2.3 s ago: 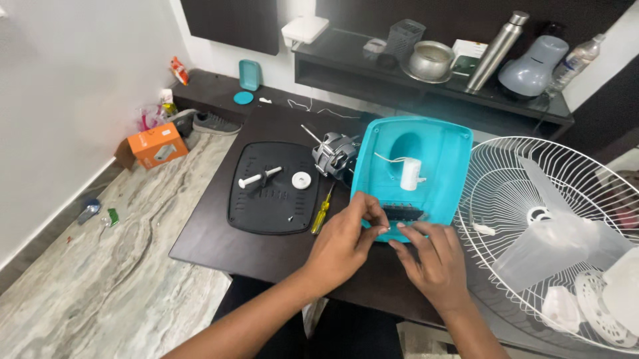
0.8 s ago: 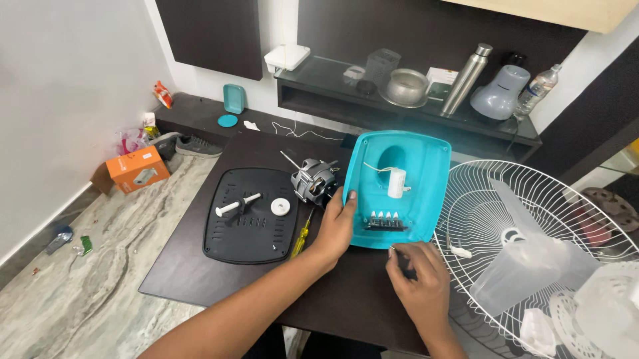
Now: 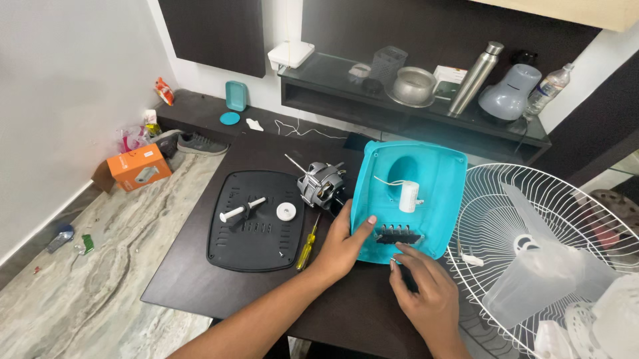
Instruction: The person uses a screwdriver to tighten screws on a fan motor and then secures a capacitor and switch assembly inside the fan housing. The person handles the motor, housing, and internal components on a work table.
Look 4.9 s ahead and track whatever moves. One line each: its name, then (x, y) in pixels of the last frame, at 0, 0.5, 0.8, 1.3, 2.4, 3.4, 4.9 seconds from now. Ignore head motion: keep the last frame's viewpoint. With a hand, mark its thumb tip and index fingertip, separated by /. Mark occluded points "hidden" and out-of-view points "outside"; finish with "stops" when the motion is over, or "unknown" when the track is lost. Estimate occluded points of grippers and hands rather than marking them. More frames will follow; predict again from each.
left hand: (374, 218)/(372, 207) (382, 247)/(371, 204) (381, 249)/(369, 205) (384, 249)/(371, 205) (386, 247)/(360, 192) (387, 238)/(366, 201) (401, 261)/(407, 252)
right hand: (392, 267)/(397, 256) (391, 264)/(399, 254) (390, 265)/(397, 257) (400, 267)/(407, 266) (433, 245)/(430, 242) (434, 254)/(430, 254) (441, 242)/(446, 234)

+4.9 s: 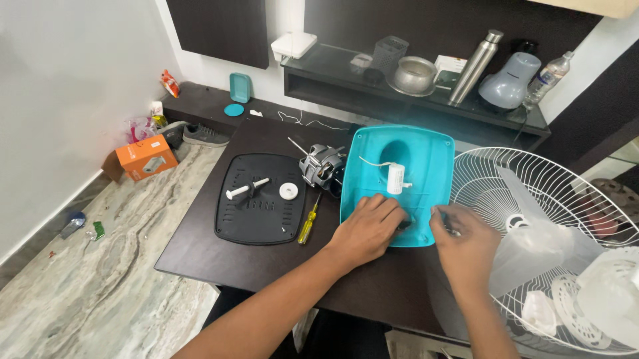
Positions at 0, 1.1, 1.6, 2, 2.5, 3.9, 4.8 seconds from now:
left hand: (396, 231)/(402, 222) (399, 224)/(402, 216) (396, 223)/(402, 214) (392, 221)/(405, 208) (369, 190)/(346, 156) (370, 187)/(355, 158) (368, 185)/(355, 159)
right hand: (433, 212)/(439, 205) (418, 228)/(424, 220) (414, 228)/(419, 223) (414, 225)/(420, 222) (415, 220)/(420, 216) stops

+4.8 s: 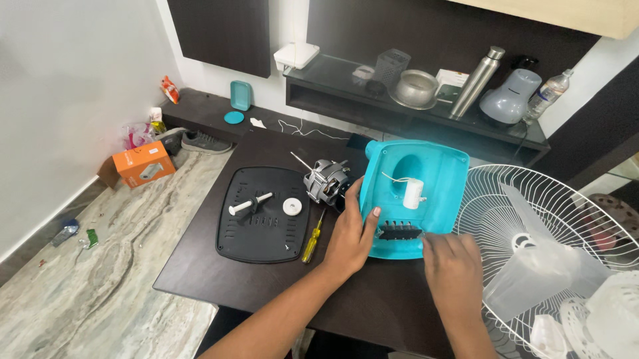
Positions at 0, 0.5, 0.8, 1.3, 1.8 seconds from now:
yellow-handled screwdriver: (316, 236) (316, 236) (316, 236) (316, 236) (334, 247)
left hand: (377, 207)/(363, 178) (377, 207)/(362, 179) (377, 206)/(365, 182) (380, 193)/(369, 166) (379, 197)/(368, 169)
right hand: (424, 242)/(428, 237) (422, 242)/(428, 239) (402, 256)/(411, 249) (336, 269)/(318, 247) (328, 268)/(334, 255)

